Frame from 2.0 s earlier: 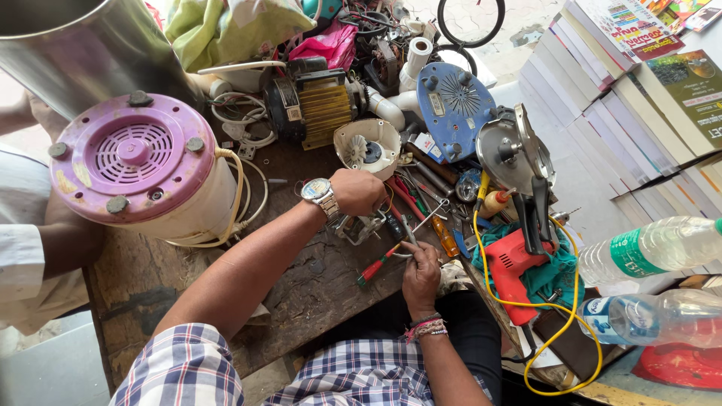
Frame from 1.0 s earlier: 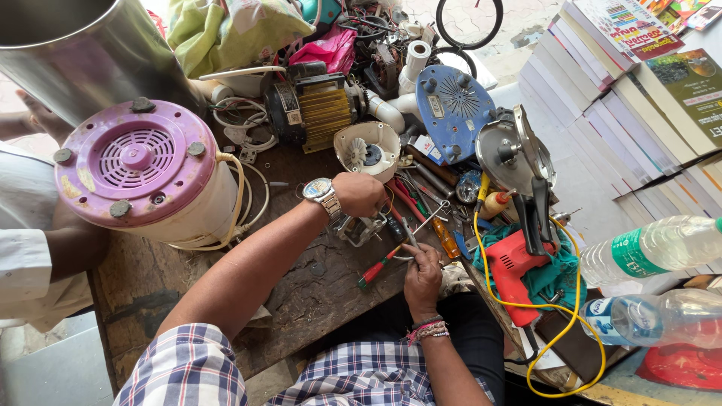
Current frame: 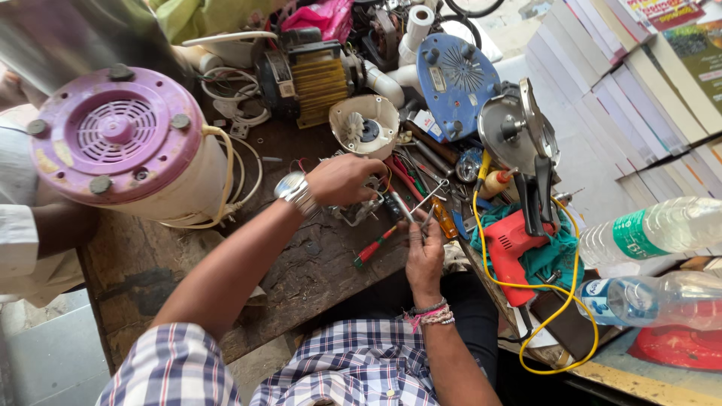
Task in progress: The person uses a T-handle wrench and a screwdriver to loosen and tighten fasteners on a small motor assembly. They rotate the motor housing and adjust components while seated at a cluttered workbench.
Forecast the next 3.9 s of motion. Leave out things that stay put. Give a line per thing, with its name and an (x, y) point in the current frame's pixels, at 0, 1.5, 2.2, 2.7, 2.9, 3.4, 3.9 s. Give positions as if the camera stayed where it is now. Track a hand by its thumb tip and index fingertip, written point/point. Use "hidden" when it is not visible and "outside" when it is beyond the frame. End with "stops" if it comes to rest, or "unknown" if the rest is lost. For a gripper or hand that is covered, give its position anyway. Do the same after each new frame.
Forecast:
small metal motor assembly: (354, 203) (353, 187) stops
left hand: (372, 199)/(380, 175) (361, 196)/(331, 134) (367, 212)/(343, 137) (370, 216)/(343, 147) stops
right hand: (414, 226)/(413, 213) (400, 216)/(402, 202) (368, 187)/(372, 191) (369, 184)/(380, 181) (364, 187)/(374, 179) (363, 191)/(375, 173) (361, 189)/(376, 170)

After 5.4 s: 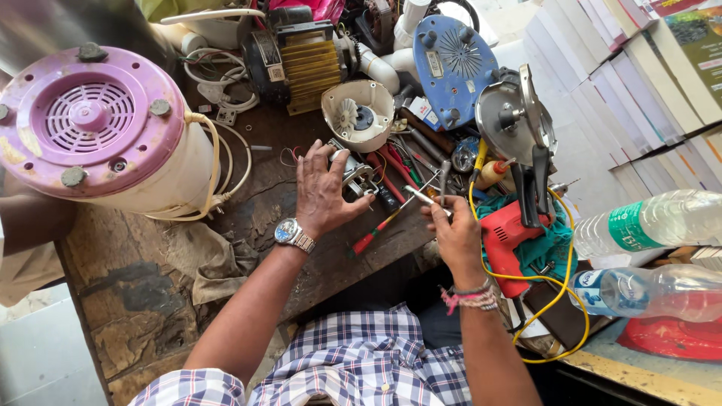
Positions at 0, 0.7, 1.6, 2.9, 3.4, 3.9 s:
steel T-handle socket wrench: (429, 201) (388, 202) (385, 206) (392, 201) (387, 207) (385, 210)
left hand: (370, 201)/(345, 152) (369, 200)/(345, 151) (371, 184)/(350, 155) stops
right hand: (431, 206)/(432, 202) (403, 204)/(395, 208) (390, 234)/(380, 212) (403, 227)/(388, 246) (365, 259)/(382, 262) (421, 210)/(411, 216)

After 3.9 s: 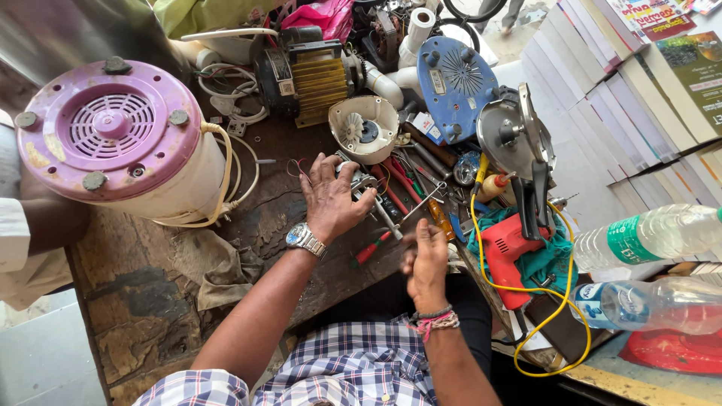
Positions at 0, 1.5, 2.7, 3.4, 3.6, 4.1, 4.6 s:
steel T-handle socket wrench: (388, 221) (388, 221) (408, 219) stops
left hand: (373, 194)/(356, 167) (373, 193)/(355, 168) (380, 207)/(374, 184) (386, 220)/(379, 226) (387, 196)/(385, 199) (377, 196)/(339, 142) (373, 209)/(360, 171)
right hand: (423, 221)/(413, 227) (381, 229)/(397, 203) (404, 243)/(399, 223) (403, 243)/(399, 225) (403, 244)/(399, 225) (403, 244)/(398, 226) (408, 240)/(402, 224)

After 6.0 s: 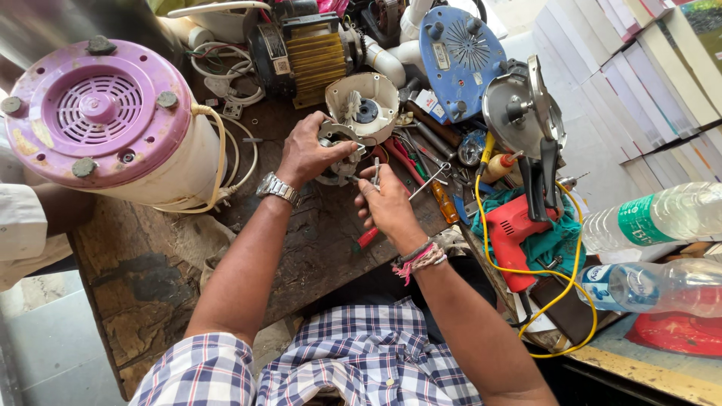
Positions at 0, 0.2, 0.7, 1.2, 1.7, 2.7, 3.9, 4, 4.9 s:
steel T-handle socket wrench: (376, 176) (365, 181) (359, 177) (354, 173) (350, 194) (371, 181) (379, 187) (379, 187) (411, 206)
left hand: (354, 148)/(332, 127) (355, 144)/(334, 127) (357, 143)/(333, 126) (351, 149)/(334, 132) (359, 158)/(345, 133) (359, 140)/(344, 111) stops
right hand: (358, 182)/(361, 178) (358, 189)/(362, 177) (349, 176)/(365, 159) (347, 178)/(359, 160) (353, 215)/(335, 202) (362, 176)/(372, 152) (363, 185)/(432, 161) (365, 182)/(426, 157) (418, 215)/(417, 205)

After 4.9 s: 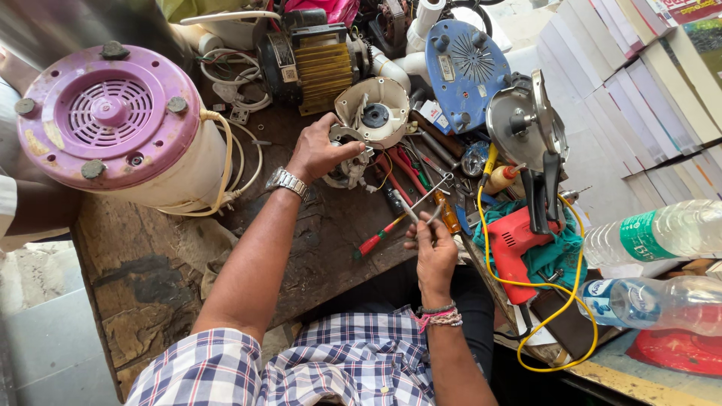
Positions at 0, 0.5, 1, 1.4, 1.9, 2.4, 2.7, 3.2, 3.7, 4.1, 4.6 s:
steel T-handle socket wrench: (413, 214) (384, 193) (367, 199) (376, 192) (383, 185) (365, 193) (374, 192) (372, 193) (369, 205) (352, 233) (356, 220)
right hand: (420, 224)/(419, 214) (381, 188)/(383, 186) (375, 204)/(375, 203) (361, 200)/(408, 168) (376, 192)/(372, 194) (379, 195)/(367, 177) (365, 195)/(371, 173) (371, 195)/(389, 159) (391, 208)/(386, 198) (345, 253)/(357, 228) (364, 235)/(368, 232)

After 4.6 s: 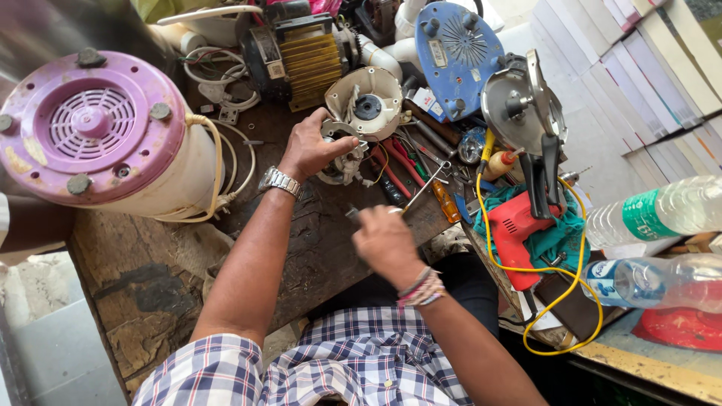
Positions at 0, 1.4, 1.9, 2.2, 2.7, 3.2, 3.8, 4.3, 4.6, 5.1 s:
steel T-handle socket wrench: (354, 215) (379, 185) (366, 182) (373, 182) (374, 186) (368, 180) (368, 182) (371, 179) (372, 180) (364, 188)
right hand: (364, 229)/(368, 227) (381, 180)/(381, 181) (368, 197)/(366, 193) (367, 222)/(352, 182) (367, 190)/(414, 150) (379, 189)/(370, 169) (368, 194)/(363, 154) (362, 196)/(360, 172) (368, 186)/(398, 141) (371, 194)/(357, 179)

